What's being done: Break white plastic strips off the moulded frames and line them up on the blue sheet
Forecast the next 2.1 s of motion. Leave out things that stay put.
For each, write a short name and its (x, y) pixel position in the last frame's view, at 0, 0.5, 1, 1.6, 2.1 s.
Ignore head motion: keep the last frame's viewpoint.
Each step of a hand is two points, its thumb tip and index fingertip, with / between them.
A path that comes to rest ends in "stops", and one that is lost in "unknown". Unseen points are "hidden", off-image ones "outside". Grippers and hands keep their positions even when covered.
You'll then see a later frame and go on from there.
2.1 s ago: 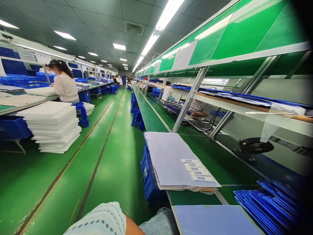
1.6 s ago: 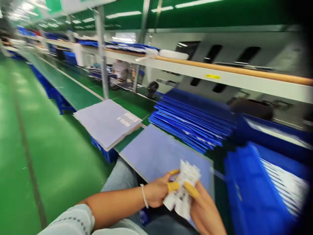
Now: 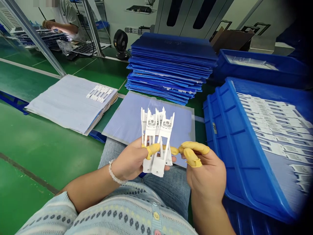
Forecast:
bunch of white plastic frames: (156, 140) (156, 139) (161, 139) (165, 140) (164, 142)
left hand: (162, 144)/(166, 143) (164, 145)/(168, 141) (170, 155)/(169, 145) (170, 155)/(170, 152) (170, 152)/(170, 147)
right hand: (184, 150)/(184, 145) (181, 189)/(164, 174) (175, 150)/(174, 143) (173, 149)/(177, 149) (178, 151)/(177, 147)

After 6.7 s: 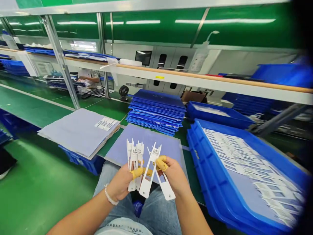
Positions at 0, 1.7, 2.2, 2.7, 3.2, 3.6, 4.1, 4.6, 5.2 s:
bunch of white plastic frames: (134, 163) (152, 155) (154, 156) (154, 157) (153, 159) (153, 158) (153, 158) (152, 161) (152, 158)
white slotted plastic strip: hidden (164, 165) (166, 166) (168, 169) (168, 171) (167, 170) (166, 170) (166, 173) (165, 170)
white slotted plastic strip: hidden (173, 170) (175, 170) (177, 172) (178, 173) (177, 173) (176, 173) (177, 177) (182, 171)
left hand: (147, 171)/(147, 167) (164, 163)/(160, 175) (167, 168)/(165, 173) (166, 173)/(165, 181) (162, 174)/(163, 184) (166, 171)/(166, 181) (165, 172)/(165, 182) (162, 176)/(163, 182) (161, 170)/(163, 173)

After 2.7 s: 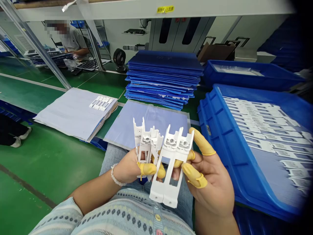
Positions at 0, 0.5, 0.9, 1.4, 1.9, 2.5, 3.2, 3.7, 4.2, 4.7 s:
bunch of white plastic frames: (147, 147) (144, 151) (143, 150) (144, 150) (145, 151) (145, 146) (143, 145) (144, 142) (144, 141) (142, 133)
white slotted plastic strip: (164, 163) (163, 169) (161, 169) (161, 167) (162, 167) (161, 162) (157, 158) (163, 151) (166, 147) (181, 127)
white slotted plastic strip: (178, 168) (178, 173) (176, 173) (175, 171) (177, 174) (185, 163) (181, 165) (175, 168) (171, 170) hidden
left hand: (160, 171)/(161, 176) (153, 176)/(157, 182) (158, 175)/(161, 181) (158, 175)/(160, 180) (156, 173)/(158, 175) (155, 165)/(159, 164) (154, 159)/(157, 159) unknown
right hand: (185, 164)/(193, 131) (187, 170)/(194, 135) (185, 171)/(194, 135) (184, 166)/(192, 136) (178, 156)/(182, 137) (188, 143)/(189, 137) (186, 145)/(180, 137) unknown

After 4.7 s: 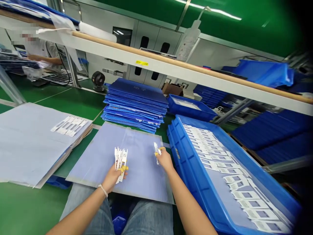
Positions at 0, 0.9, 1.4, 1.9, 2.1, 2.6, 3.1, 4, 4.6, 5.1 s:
bunch of white plastic frames: (120, 163) (120, 163) (120, 164) (120, 163) (120, 164) (120, 163) (122, 165) (98, 149) (91, 153) (91, 153)
white slotted plastic strip: (157, 152) (159, 145) stops
white slotted plastic strip: hidden hidden hidden (146, 151) (146, 152) (146, 150) (132, 136) (126, 140) (128, 137) (128, 137)
left hand: (127, 166)/(125, 163) (127, 166)/(124, 165) (127, 167)/(124, 164) (126, 166)/(125, 164) (126, 166)/(125, 166) (125, 166)/(124, 165) (126, 166)/(126, 170) (103, 150)/(102, 147) (94, 157)/(95, 151) (95, 156)/(95, 151)
right hand: (156, 154)/(158, 151) (157, 147)/(160, 147) (156, 145)/(159, 143) (145, 147)/(148, 143) (151, 155)/(150, 153) (152, 157)/(150, 155) (134, 143)/(133, 142) (127, 143)/(126, 142) (126, 139)/(128, 141) (127, 139)/(128, 140)

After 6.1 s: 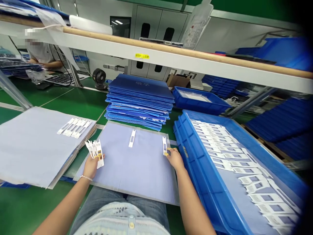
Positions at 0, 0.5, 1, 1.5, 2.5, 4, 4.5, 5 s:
bunch of white plastic frames: (96, 152) (95, 154) (122, 140) (134, 143) (134, 141) (131, 140) (121, 152) (122, 153)
white slotted plastic strip: (165, 146) (165, 145) (137, 137) (138, 136) (136, 133) (135, 136) stops
left hand: (100, 157)/(100, 151) (100, 157)/(99, 151) (125, 148)/(123, 142) (130, 148)/(131, 142) (131, 146)/(131, 141) (131, 147)/(129, 140) (123, 147)/(126, 148) (130, 154)/(132, 150)
right hand: (167, 153)/(167, 149) (167, 153)/(166, 149) (136, 146)/(135, 141) (134, 147)/(134, 142) (135, 147)/(135, 142) (135, 147)/(135, 141) (134, 149)/(133, 147) (135, 166)/(134, 162)

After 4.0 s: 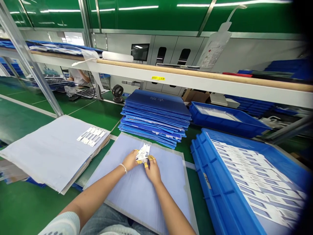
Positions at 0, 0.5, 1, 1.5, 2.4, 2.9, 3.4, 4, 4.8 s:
bunch of white plastic frames: (142, 155) (131, 167) (132, 170) (134, 176) (136, 182) (136, 183) (136, 184) (143, 182) (137, 187)
white slotted plastic strip: hidden hidden (144, 176) (149, 180) (147, 185) (149, 189) (149, 189) (176, 178) (181, 180)
left hand: (141, 163)/(140, 154) (133, 162)/(136, 163) (141, 172)/(142, 168) (140, 177)/(149, 172) (136, 194)/(155, 178) (135, 203)/(156, 184) (136, 201)/(155, 184) (152, 226)/(149, 197) (144, 212)/(144, 203)
right hand: (146, 163)/(146, 156) (145, 166)/(144, 163) (144, 188)/(143, 182) (151, 200)/(147, 187) (151, 205)/(146, 191) (150, 213)/(147, 197) (153, 214)/(148, 198) (162, 215)/(166, 195) (162, 219)/(165, 201)

